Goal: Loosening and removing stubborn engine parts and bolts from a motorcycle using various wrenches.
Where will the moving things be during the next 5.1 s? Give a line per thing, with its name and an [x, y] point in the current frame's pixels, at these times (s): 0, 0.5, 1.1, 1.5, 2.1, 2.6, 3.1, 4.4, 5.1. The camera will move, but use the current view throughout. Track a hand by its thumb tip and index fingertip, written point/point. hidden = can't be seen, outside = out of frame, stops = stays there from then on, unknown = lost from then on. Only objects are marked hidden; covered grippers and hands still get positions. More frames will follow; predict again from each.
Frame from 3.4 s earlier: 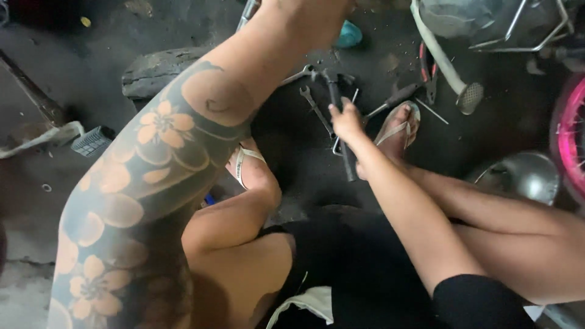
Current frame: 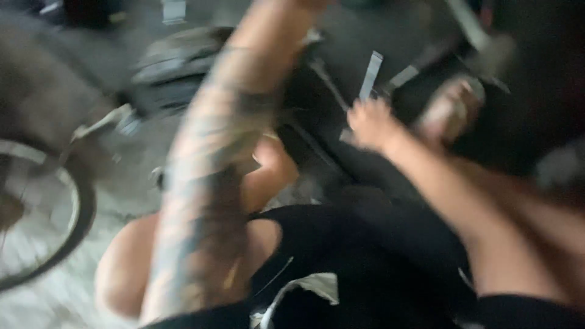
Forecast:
claw hammer with black handle: [315, 148] [361, 156] [418, 167] [526, 98] [513, 30] [417, 137] [422, 114] [414, 118] [396, 84]
right hand: [350, 124]/[361, 117] [330, 142]/[330, 128] [401, 146]/[409, 137] [521, 122]/[538, 71] [523, 45]/outside [424, 116]/[419, 118] [437, 81]/[427, 96] [430, 87]/[417, 103] [410, 46]/[406, 60]

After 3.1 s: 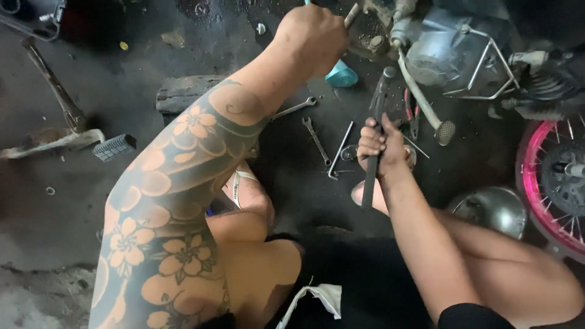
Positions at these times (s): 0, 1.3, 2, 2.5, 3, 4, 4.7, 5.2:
claw hammer with black handle: [376, 137] [369, 140] [356, 110] [361, 118] [359, 108] [356, 96] [348, 112] [347, 105]
left hand: [322, 41]/[320, 43] [318, 44]/[316, 44] [322, 37]/[316, 43] [318, 36]/[314, 45] [318, 41]/[314, 46] [331, 40]/[315, 44] [331, 42]/[315, 45] [335, 44]/[318, 43]
right hand: [385, 112]/[378, 123] [379, 117]/[369, 129] [365, 82]/[362, 93] [369, 83]/[365, 94] [352, 82]/[354, 100] [349, 78]/[354, 95] [346, 80]/[348, 88] [343, 77]/[347, 91]

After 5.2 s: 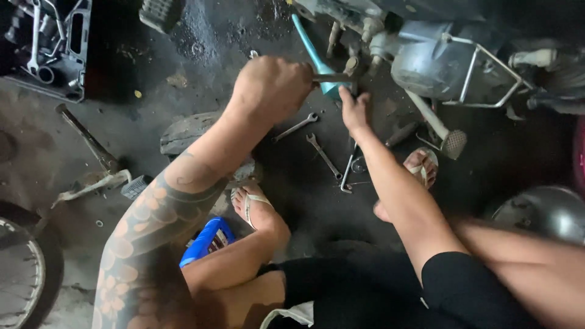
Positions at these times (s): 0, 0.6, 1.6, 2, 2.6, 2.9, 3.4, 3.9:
claw hammer with black handle: [354, 114] [346, 114] [351, 118] [350, 123] [341, 114] [340, 112] hidden hidden
right hand: [344, 87]/[354, 97] [342, 85]/[341, 102] [345, 90]/[349, 100] [346, 93]/[347, 107] [332, 117]/[333, 118] [331, 114]/[338, 120] [339, 98]/[352, 109] [324, 112]/[334, 127]

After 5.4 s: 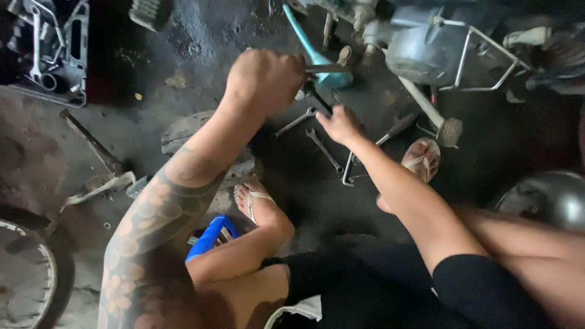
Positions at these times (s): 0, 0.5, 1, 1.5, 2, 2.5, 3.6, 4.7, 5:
claw hammer with black handle: [329, 111] [425, 129] [410, 98] [425, 80] [423, 91] [438, 87] [437, 98] [439, 102] [442, 102]
metal kick-start lever: [306, 69] [287, 68] [287, 82] [310, 98] [281, 91] [304, 67] [303, 70] [305, 74] [303, 76]
left hand: [290, 66]/[278, 67] [272, 66]/[270, 65] [272, 94]/[277, 92] [345, 113]/[351, 98] [260, 110]/[269, 102] [282, 74]/[277, 84] [286, 76]/[283, 86] [284, 79]/[281, 91] [283, 82]/[280, 92]
right hand: [318, 112]/[333, 120] [405, 139]/[406, 108] [401, 105]/[379, 60] [421, 99]/[398, 51] [421, 101]/[396, 54] [429, 91]/[414, 46] [419, 103]/[409, 67] [420, 104]/[409, 62] [422, 101]/[414, 64]

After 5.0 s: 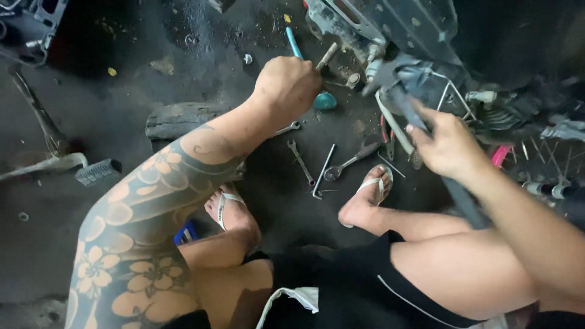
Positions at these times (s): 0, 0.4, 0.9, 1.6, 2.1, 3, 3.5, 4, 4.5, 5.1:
claw hammer with black handle: [426, 133] [433, 146] [377, 149] [332, 135] [332, 131] [331, 128] [345, 120] [336, 118] [336, 129] [338, 119]
metal kick-start lever: [322, 80] [322, 65] [299, 42] [315, 70] [320, 79] stops
left hand: [302, 80]/[297, 89] [313, 68]/[302, 75] [320, 68]/[309, 52] [330, 86]/[322, 73] [330, 83]/[325, 77] [337, 81]/[334, 75] [342, 82]/[343, 76] [337, 86]/[340, 77] [337, 85]/[343, 77] [341, 83]/[342, 77]
right hand: [411, 128]/[410, 98] [403, 133]/[402, 117] [370, 154]/[369, 135] [349, 107]/[335, 122] [347, 103]/[331, 120] [349, 100]/[331, 115] [343, 103]/[334, 115] [333, 104]/[325, 123] [344, 100]/[329, 114] [336, 107]/[329, 114]

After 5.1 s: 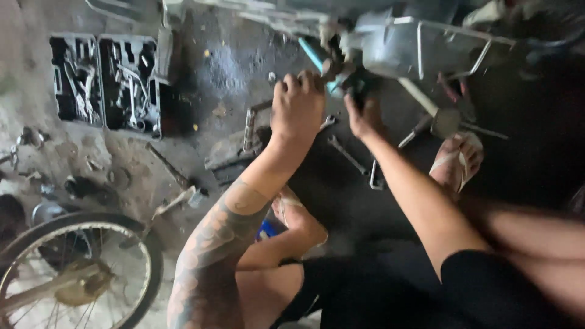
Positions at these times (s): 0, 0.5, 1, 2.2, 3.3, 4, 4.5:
claw hammer with black handle: [359, 102] [356, 121] [344, 124] [356, 137] [359, 120] [366, 129] [340, 162]
metal kick-start lever: [291, 93] [285, 99] [276, 98] [287, 106] [283, 109] [282, 112] [278, 112]
left hand: [310, 86]/[308, 79] [317, 78]/[320, 43] [311, 81]/[316, 79] [336, 89]/[340, 89] [325, 97]/[326, 98] [320, 97]/[322, 100] [326, 100]/[326, 95]
right hand: [348, 93]/[350, 101] [349, 86]/[347, 98] [332, 88]/[330, 99] [366, 97]/[361, 109] [356, 99]/[358, 108] [357, 101]/[359, 114] [338, 151]/[346, 149]

